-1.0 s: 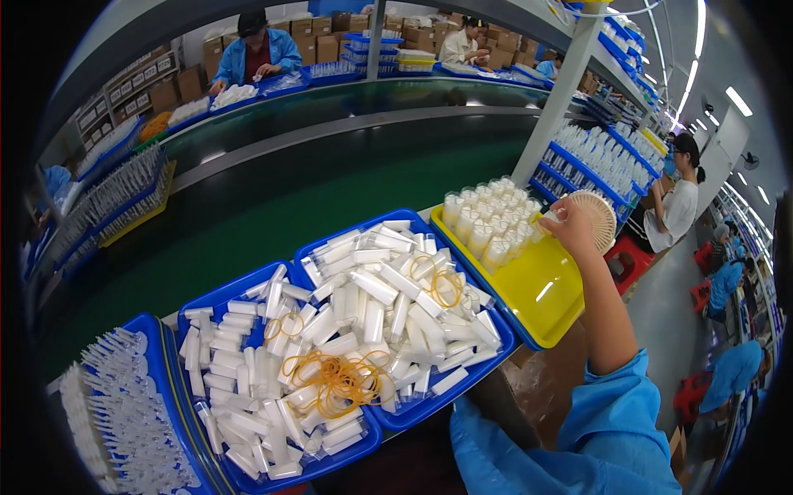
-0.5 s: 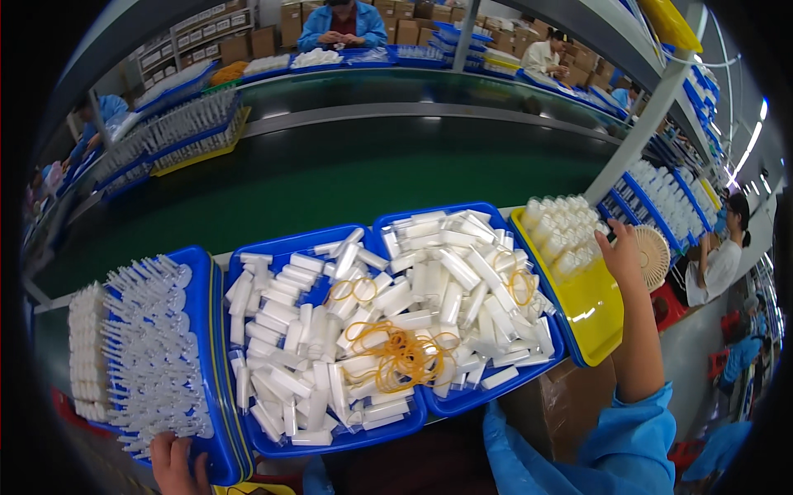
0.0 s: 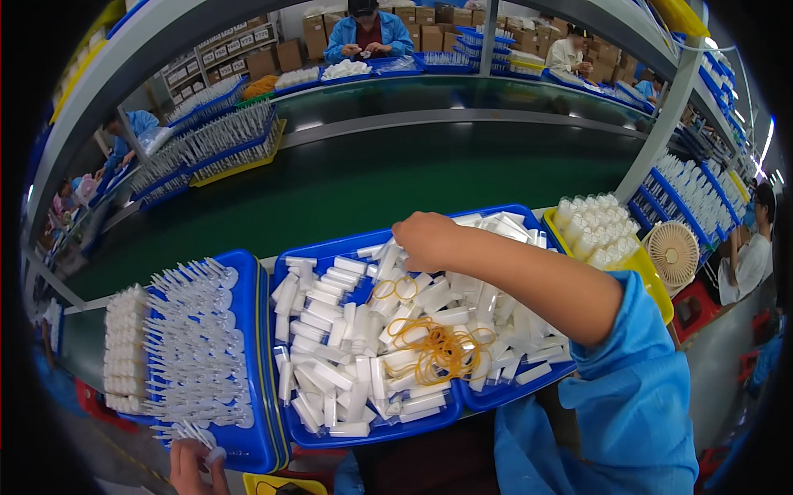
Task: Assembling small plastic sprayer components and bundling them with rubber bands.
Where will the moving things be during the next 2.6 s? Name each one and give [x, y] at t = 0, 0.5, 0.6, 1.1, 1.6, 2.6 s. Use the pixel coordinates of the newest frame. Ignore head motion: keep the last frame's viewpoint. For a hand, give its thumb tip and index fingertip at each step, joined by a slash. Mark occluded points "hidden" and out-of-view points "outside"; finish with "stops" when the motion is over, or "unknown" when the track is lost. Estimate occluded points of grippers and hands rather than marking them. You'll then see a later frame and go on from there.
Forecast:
translucent plastic base with prongs: [201, 445] [357, 450] [376, 442] [410, 437] [416, 439] [349, 457]
clear plastic tube with white insert: [390, 257] [393, 254] [396, 306] [434, 355] [443, 370] [352, 426]
left hand: [217, 460]/[208, 453] [368, 464]/[342, 450] [381, 454]/[369, 446] [414, 450]/[411, 445] [420, 455]/[407, 444] [357, 457]/[329, 443]
right hand: [416, 258]/[409, 247] [380, 283]/[372, 239] [380, 322]/[372, 276] [417, 350]/[404, 319] [426, 359]/[436, 359] [336, 386]/[325, 364]

